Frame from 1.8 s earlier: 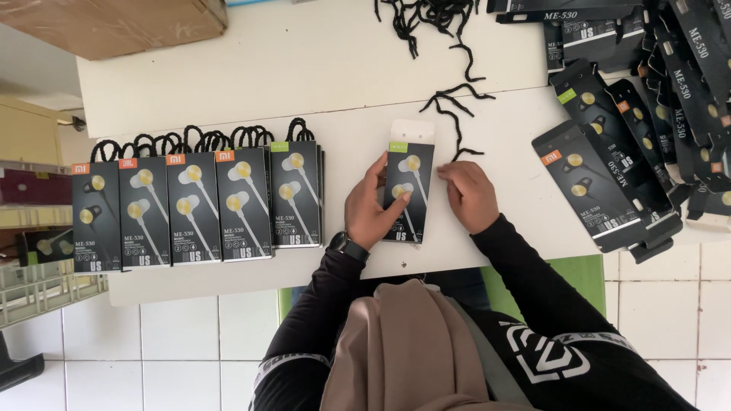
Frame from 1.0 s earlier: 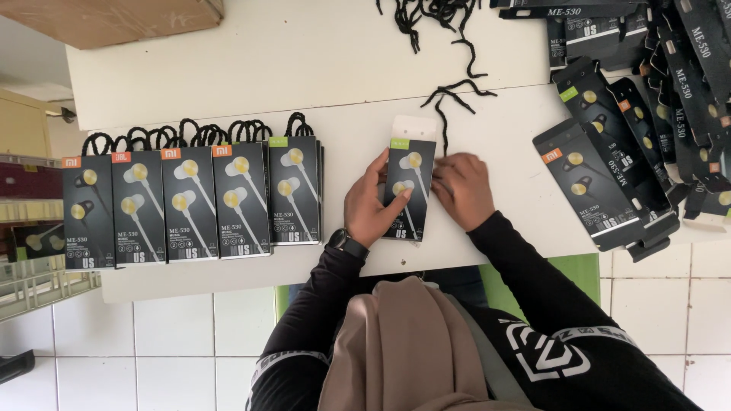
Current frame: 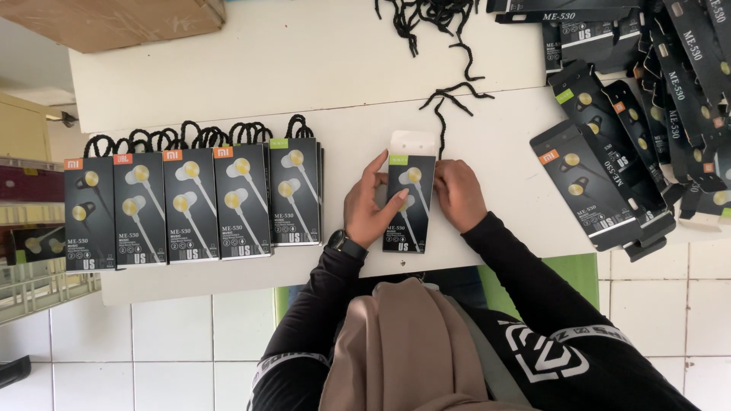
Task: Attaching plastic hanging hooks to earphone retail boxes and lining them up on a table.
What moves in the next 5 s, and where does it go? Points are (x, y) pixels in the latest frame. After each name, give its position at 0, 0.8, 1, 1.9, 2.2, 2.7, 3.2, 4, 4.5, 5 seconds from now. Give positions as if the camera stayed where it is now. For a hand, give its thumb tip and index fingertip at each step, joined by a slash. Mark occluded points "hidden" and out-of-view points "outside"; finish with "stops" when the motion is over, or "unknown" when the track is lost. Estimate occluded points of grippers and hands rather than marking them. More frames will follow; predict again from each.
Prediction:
black earphone box with green label: (409, 200) (407, 218) (405, 216) (406, 216) (405, 215) (407, 228) stops
left hand: (402, 193)/(381, 151) (401, 190)/(388, 155) (394, 185)/(385, 153) (396, 187)/(392, 156) (397, 185)/(393, 157) (406, 193)/(407, 177) stops
right hand: (438, 176)/(434, 179) (437, 166)/(432, 165) (430, 165)/(429, 161) (437, 163)/(436, 156) (435, 161)/(433, 154) (431, 170)/(428, 166) (427, 175)/(424, 173) (427, 178)/(423, 171) (431, 177)/(427, 160) (426, 180)/(419, 175)

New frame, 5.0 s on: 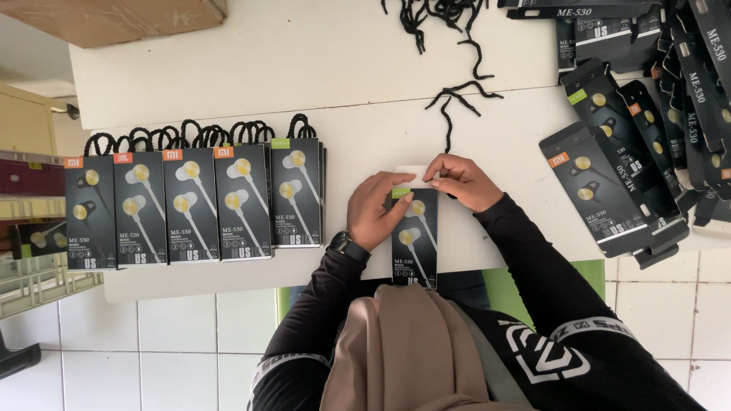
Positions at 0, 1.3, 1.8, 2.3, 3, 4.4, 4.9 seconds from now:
short black hanging cord: (450, 194) hidden hidden hidden hidden (443, 188) (431, 181)
right hand: (431, 182)/(424, 178) (425, 181)/(420, 173) (421, 177)/(422, 173) (422, 173)/(423, 173) (417, 177)/(419, 176) (432, 163)/(437, 171) (426, 184)/(420, 161)

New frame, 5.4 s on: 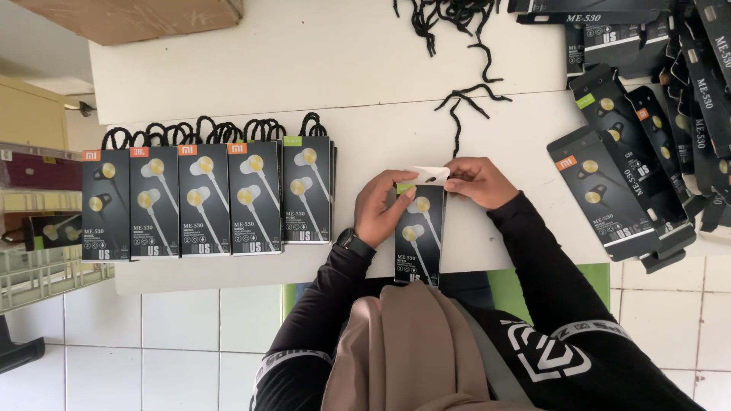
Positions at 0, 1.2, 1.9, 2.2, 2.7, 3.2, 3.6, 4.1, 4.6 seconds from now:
short black hanging cord: (434, 178) (429, 161) (432, 164) (432, 163) (428, 164) (420, 159) hidden hidden hidden
left hand: (412, 188)/(415, 174) (410, 189)/(412, 179) (410, 187)/(410, 172) (413, 189)/(412, 175) (413, 190)/(410, 176) (410, 187)/(407, 174) (411, 187)/(409, 175) (409, 188)/(397, 167) (407, 186)/(393, 164)
right hand: (441, 185)/(439, 181) (420, 165)/(420, 160) (419, 175)/(421, 165) (417, 177)/(419, 167) (413, 178)/(414, 168) (445, 154)/(421, 149) (422, 167)/(414, 169) (413, 184)/(405, 174) (407, 184)/(403, 170)

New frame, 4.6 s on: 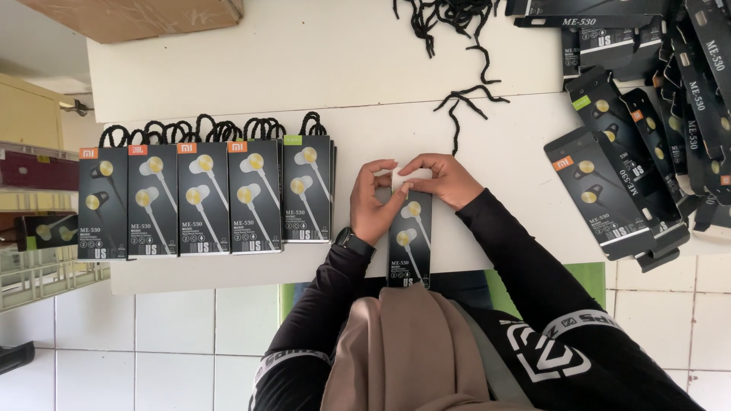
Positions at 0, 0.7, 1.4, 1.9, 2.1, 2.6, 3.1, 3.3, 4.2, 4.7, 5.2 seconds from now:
black earphone box with green label: (410, 233) (407, 234) (408, 232) (409, 231) (409, 231) (409, 231) (416, 232) (415, 234) (419, 244) stops
short black hanging cord: hidden hidden hidden hidden (414, 181) (419, 181) (418, 160) (416, 162) (427, 181) (440, 204) (423, 202)
left hand: (406, 186)/(392, 164) (405, 187)/(394, 164) (402, 183)/(398, 166) (405, 181)/(399, 167) (403, 181)/(399, 168) (403, 182)/(398, 170) (400, 182)/(393, 170) (399, 182)/(393, 170) (420, 213)/(401, 199) (429, 245)/(412, 227) (415, 248)/(390, 245)
right hand: (406, 185)/(401, 171) (405, 191)/(401, 182) (403, 190)/(402, 189) (409, 183)/(408, 186) (416, 179)/(415, 180) (419, 167)/(409, 159) (422, 165)/(433, 145) (426, 161)/(430, 146) (439, 201)/(449, 194) (441, 232)/(454, 238) (444, 241)/(450, 225)

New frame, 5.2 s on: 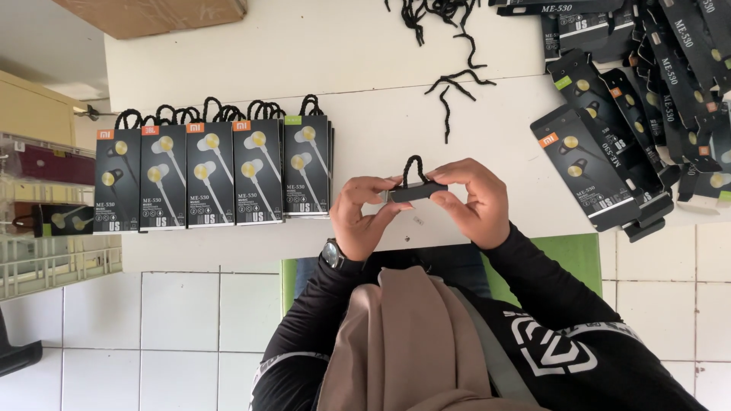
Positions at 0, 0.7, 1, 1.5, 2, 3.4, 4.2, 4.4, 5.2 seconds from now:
black earphone box with green label: (415, 196) (411, 185) (409, 186) (404, 185) stops
short black hanging cord: (413, 158) (411, 151) (415, 156) (414, 150) (417, 174) (407, 124) stops
left hand: (407, 201)/(384, 198) (400, 187)/(389, 185) (401, 184)/(384, 190) (396, 190)/(386, 185) (390, 191)/(392, 184) (437, 199)/(420, 156) (435, 197)/(418, 157) (436, 197)/(418, 156) (431, 202)/(416, 155)
right hand: (434, 194)/(440, 179) (425, 182)/(428, 174) (420, 181)/(429, 178) (426, 179)/(428, 169) (429, 187)/(420, 177) (420, 131)/(423, 131) (417, 116)/(413, 114) (422, 116)/(415, 115) (422, 150)/(428, 138)

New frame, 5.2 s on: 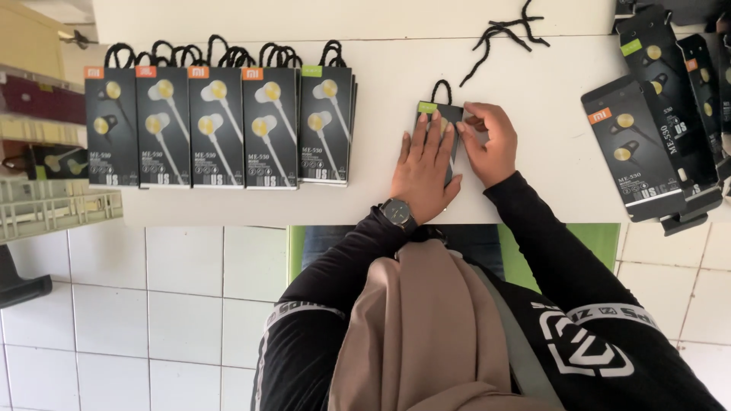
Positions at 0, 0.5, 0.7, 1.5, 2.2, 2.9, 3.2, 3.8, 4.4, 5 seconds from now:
black earphone box with green label: (435, 153) (383, 129) (338, 127) (328, 124) (327, 133) stops
short black hanging cord: (442, 81) (395, 43) (339, 35) (332, 41) stops
flat black earphone box with orange label: (634, 152) (634, 152) (634, 152) (634, 152) (634, 152) (634, 152) (640, 152) (522, 128) (439, 128) (437, 126)
left hand: (460, 179)/(451, 126) (418, 164)/(408, 105) (370, 151)/(352, 95) (357, 146)/(341, 91) (479, 161)/(492, 122) (551, 166)/(571, 127) (624, 179)/(617, 133) (554, 168)/(549, 122) (463, 171)/(450, 125) (464, 170)/(446, 125)
right hand: (458, 121)/(467, 107) (411, 93)/(408, 77) (354, 82)/(349, 69) (344, 78)/(336, 70) (491, 136)/(491, 116) (576, 134)/(581, 121) (643, 153)/(673, 131) (550, 136)/(569, 112) (464, 155)/(457, 134) (460, 116)/(456, 98)

